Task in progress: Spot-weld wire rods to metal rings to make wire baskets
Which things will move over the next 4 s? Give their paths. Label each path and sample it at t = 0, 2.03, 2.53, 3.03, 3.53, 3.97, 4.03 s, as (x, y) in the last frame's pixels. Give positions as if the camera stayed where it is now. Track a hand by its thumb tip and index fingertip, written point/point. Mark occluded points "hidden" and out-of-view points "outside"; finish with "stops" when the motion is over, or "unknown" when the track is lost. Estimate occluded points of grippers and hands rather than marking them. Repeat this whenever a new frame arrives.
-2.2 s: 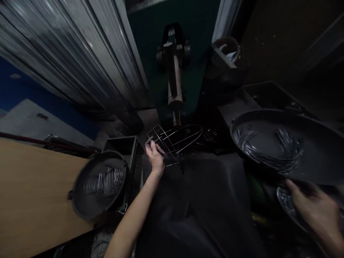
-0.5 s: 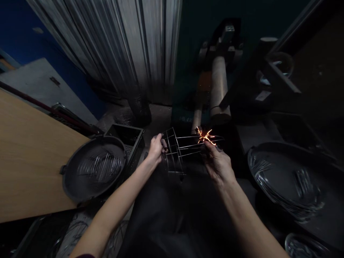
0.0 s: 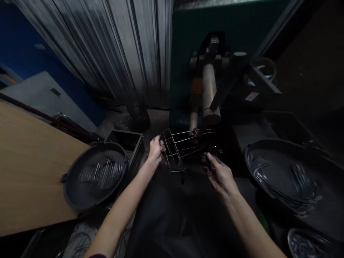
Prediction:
round wire basket: (176, 148) (182, 160) (176, 152) (175, 150) (174, 150) (176, 151) (177, 153)
short metal wire piece: hidden hidden (208, 148) (201, 142) stops
left hand: (160, 134)/(159, 140) (168, 147)/(169, 151) (160, 142)/(162, 146) (160, 139)/(163, 144) (160, 137)/(163, 142) stops
right hand: (205, 151)/(208, 153) (318, 235)/(340, 255) (208, 147)/(208, 150) (201, 143)/(203, 145) stops

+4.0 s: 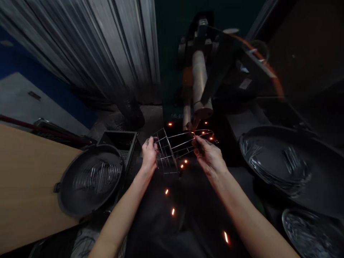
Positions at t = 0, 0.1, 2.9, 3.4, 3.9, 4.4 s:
round wire basket: hidden hidden (176, 163) (192, 181) (191, 184) (191, 184)
left hand: (154, 136)/(157, 140) (154, 136)/(157, 140) (135, 158)/(144, 160) (178, 180)/(179, 165) (174, 188)/(176, 165) (211, 186)/(216, 174)
right hand: (194, 136)/(199, 138) (195, 136)/(199, 138) (209, 188)/(215, 152) (253, 170)/(248, 165) unknown

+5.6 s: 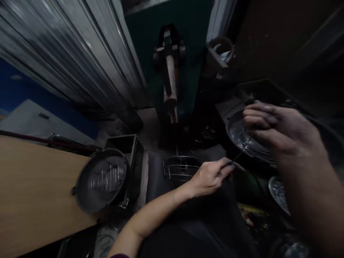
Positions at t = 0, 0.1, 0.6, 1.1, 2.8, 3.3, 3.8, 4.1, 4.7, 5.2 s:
round wire basket: (182, 168) (182, 168) (184, 169) (183, 148) (175, 134) stops
U-shaped wire rod: (240, 152) (227, 146) (191, 140) (181, 123) (179, 113) (179, 113) hidden hidden hidden hidden
U-shaped wire rod: hidden hidden hidden hidden hidden hidden (286, 124) (266, 129) (205, 117) (196, 115)
left hand: (231, 164)/(240, 163) (214, 165)/(222, 168) (179, 170)/(175, 151) (175, 150)/(165, 132) (157, 142)/(146, 128) (167, 159)/(161, 147) (245, 152)/(245, 137) (243, 151)/(249, 154) (165, 139)/(158, 117) (165, 131)/(154, 113)
right hand: (250, 107)/(269, 109) (239, 106)/(250, 105) (186, 138)/(188, 141) (174, 117)/(180, 117) (237, 122)/(237, 122) (242, 144)/(244, 138) (294, 104)/(292, 111) (265, 89)/(278, 104) (200, 120)/(200, 117) (191, 116)/(193, 117)

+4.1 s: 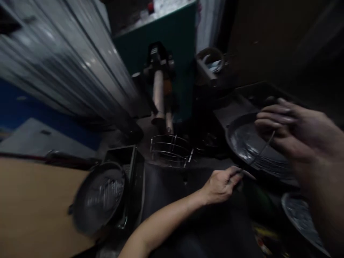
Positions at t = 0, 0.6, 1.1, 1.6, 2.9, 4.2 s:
round wire basket: (171, 150) (170, 151) (171, 151) (172, 151) (168, 150) (175, 194)
U-shaped wire rod: (263, 149) (197, 133) (189, 131) (187, 123) (167, 130) (185, 166)
left hand: (242, 171)/(250, 174) (160, 154)/(151, 131) (160, 146)/(147, 128) (160, 146)/(147, 128) (156, 146)/(142, 131) (187, 179)/(195, 177)
right hand: (254, 107)/(273, 123) (191, 137)/(194, 131) (183, 132)/(186, 132) (178, 126)/(183, 124) (161, 125)/(169, 127) (177, 146)/(170, 142)

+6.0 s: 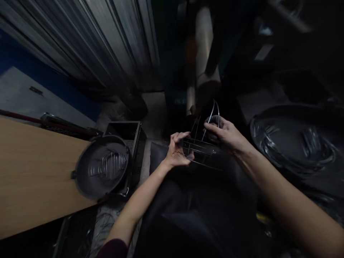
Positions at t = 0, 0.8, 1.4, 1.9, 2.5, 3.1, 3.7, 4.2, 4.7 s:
round wire basket: (203, 153) (196, 127) (199, 131) (193, 128) (194, 130) (198, 150) (204, 226) (203, 216) (203, 204)
U-shaped wire rod: (211, 117) hidden hidden hidden hidden (204, 138) (207, 149) (196, 131) (195, 114)
U-shaped wire rod: (217, 117) (205, 116) (209, 110) (198, 108) (199, 110) (204, 138) (208, 150) (198, 132) (195, 115)
left hand: (191, 153)/(188, 133) (185, 130)/(180, 105) (186, 127)/(175, 102) (180, 126)/(168, 104) (179, 127)/(169, 103) (197, 150)/(203, 150) (190, 147)/(192, 151) (186, 137)/(189, 132) (185, 118)/(186, 120)
right hand: (202, 124)/(208, 123) (195, 102)/(204, 101) (204, 94)/(210, 98) (192, 96)/(204, 98) (197, 89)/(206, 92) (212, 165)/(204, 163) (227, 159)/(222, 150) (214, 139)/(204, 129) (209, 120)/(203, 116)

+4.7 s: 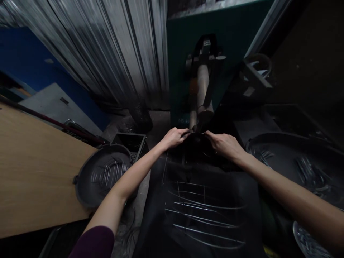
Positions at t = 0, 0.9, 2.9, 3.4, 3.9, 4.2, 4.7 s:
round wire basket: (203, 215) (200, 211) (191, 155) (181, 150) (176, 147) stops
U-shaped wire rod: (198, 133) (198, 131) (218, 141) (205, 136) (197, 136) (196, 136) (191, 135)
U-shaped wire rod: (198, 133) (197, 132) (217, 148) (205, 143) (197, 142) (195, 142) (191, 142)
short metal wire piece: hidden hidden hidden (224, 157) (201, 139) (200, 138) (199, 135)
left hand: (190, 134)/(190, 136) (190, 133)/(188, 136) (174, 144)/(176, 147) (165, 143)/(169, 147) (160, 143)/(165, 146) (160, 142)/(165, 145) (159, 139)/(164, 143)

